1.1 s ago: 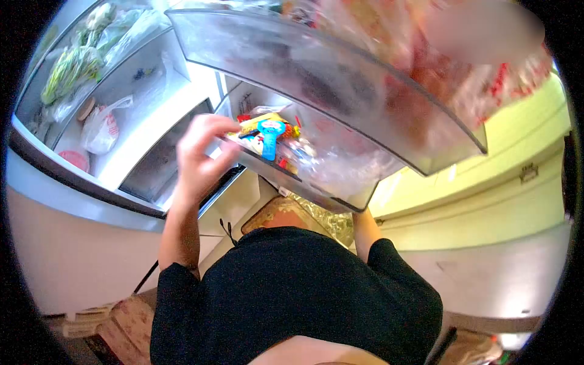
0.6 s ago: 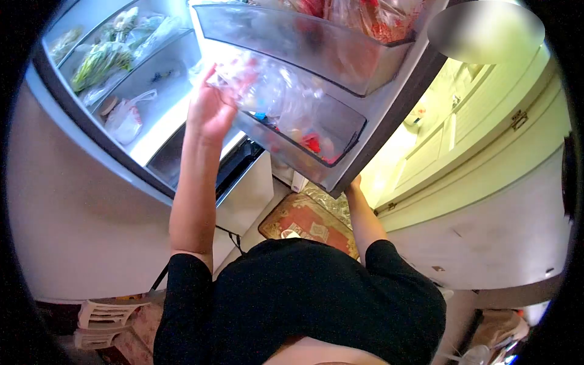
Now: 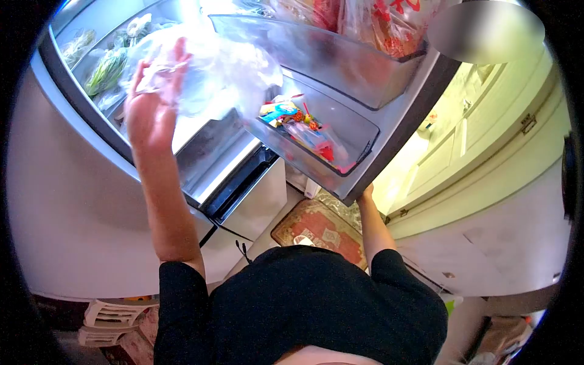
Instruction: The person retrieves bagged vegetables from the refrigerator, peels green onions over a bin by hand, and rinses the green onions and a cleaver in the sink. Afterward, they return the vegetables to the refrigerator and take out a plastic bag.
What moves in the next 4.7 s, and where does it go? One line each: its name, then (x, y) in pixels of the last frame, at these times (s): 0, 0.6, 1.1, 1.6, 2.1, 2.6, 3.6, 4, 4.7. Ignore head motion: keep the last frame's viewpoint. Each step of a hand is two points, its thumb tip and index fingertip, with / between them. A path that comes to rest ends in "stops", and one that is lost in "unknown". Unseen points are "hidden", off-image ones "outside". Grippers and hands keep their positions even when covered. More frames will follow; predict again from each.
clear plastic bag with red print: (205, 73) (219, 257) (239, 272) (271, 214) (375, 161) (416, 163) (407, 91) (408, 81) (405, 51)
refrigerator door with clear shelves: (347, 91) (356, 92) (225, 113) (209, 128) (209, 128) hidden hidden hidden hidden
left hand: (140, 71)/(163, 46) (191, 281)/(195, 265) (212, 291)/(215, 288) (263, 199)/(275, 196) (413, 127)/(410, 125) (437, 126)/(435, 131) (415, 53)/(415, 54) (410, 39)/(410, 39) (408, 20)/(408, 20)
right hand: (364, 173)/(358, 172) (348, 204)/(342, 207) (255, 201)/(253, 197) (288, 173)/(288, 163) (431, 132)/(428, 131) (453, 129)/(451, 129) (435, 63)/(437, 62) (414, 54)/(411, 55) (414, 30)/(410, 30)

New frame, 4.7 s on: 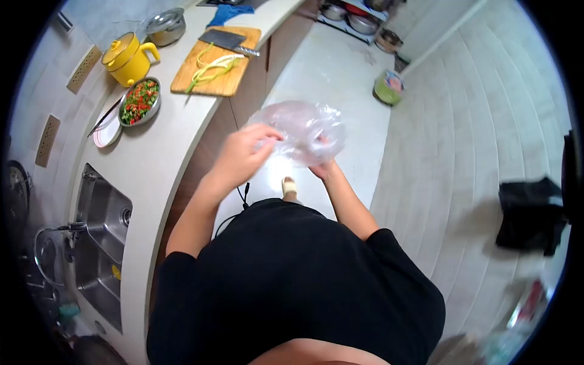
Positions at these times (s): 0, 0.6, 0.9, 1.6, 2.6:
clear plastic bag with red print: (299, 132) (304, 54) (282, 18) (270, 2) (260, 3)
left hand: (271, 143)/(272, 131) (318, 37)/(315, 32) (282, 6)/(289, 4) outside outside
right hand: (317, 131)/(299, 126) (327, 37)/(311, 40) (298, 4)/(295, 0) outside outside

